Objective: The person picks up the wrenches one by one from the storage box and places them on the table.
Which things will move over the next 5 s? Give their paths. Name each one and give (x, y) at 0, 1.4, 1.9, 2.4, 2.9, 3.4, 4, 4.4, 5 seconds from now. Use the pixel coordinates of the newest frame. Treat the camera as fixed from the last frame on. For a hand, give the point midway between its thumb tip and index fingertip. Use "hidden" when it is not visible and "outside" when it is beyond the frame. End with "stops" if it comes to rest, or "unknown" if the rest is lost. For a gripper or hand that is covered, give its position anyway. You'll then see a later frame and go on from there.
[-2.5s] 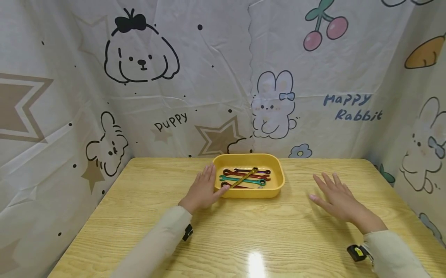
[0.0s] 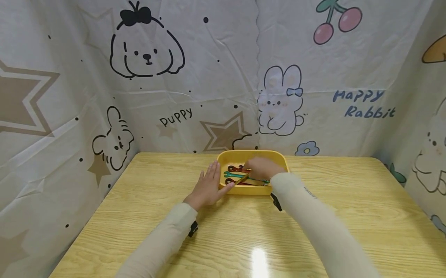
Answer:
gold wrench: (244, 178) (242, 178) (246, 172) (246, 166) (250, 168) (248, 218) (236, 238) (231, 237) (228, 235)
right hand: (247, 174) (246, 178) (249, 173) (249, 167) (254, 174) (244, 214) (234, 231) (230, 230) (226, 228)

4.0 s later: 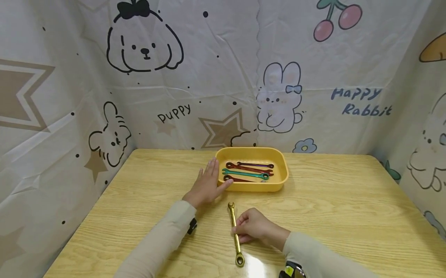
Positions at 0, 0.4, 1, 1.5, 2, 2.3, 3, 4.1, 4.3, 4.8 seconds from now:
gold wrench: (236, 234) (230, 233) (226, 231) stops
right hand: (233, 228) (229, 227) (225, 225) (226, 226) (227, 226) (227, 226) (233, 214) (244, 148) (245, 151) (246, 162)

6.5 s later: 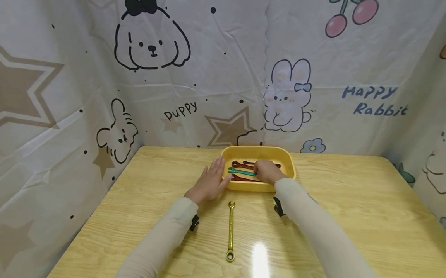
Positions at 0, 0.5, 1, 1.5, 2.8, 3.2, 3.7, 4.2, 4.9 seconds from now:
teal wrench: (250, 174) (252, 172) (253, 163) (258, 152) (253, 226) (250, 229) stops
right hand: (255, 174) (258, 174) (257, 167) (258, 156) (251, 226) (247, 230) (248, 229) (248, 233) (246, 233)

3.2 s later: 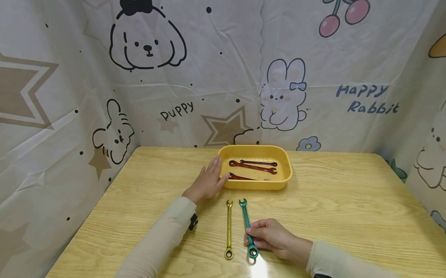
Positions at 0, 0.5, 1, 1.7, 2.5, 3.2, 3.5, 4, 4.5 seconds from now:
right hand: (244, 228) (245, 227) (246, 231) (244, 231) (244, 232) (244, 233) (245, 230) (251, 183) (258, 154)

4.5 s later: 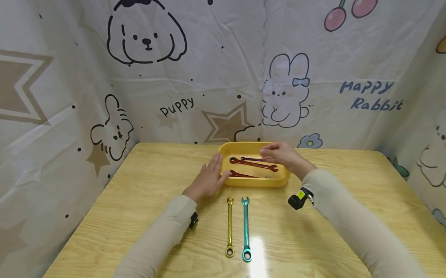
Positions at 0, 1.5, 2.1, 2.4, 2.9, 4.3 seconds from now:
right hand: (259, 151) (257, 166) (258, 167) (260, 171) (257, 168) (259, 163)

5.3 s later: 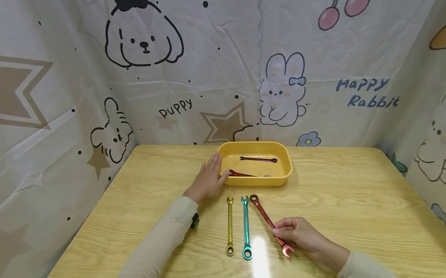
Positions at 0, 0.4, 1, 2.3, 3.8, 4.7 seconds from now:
red wrench: (270, 224) (270, 224) (267, 223) (260, 227) stops
right hand: (269, 229) (267, 227) (265, 226) (259, 229) (260, 230) (253, 163)

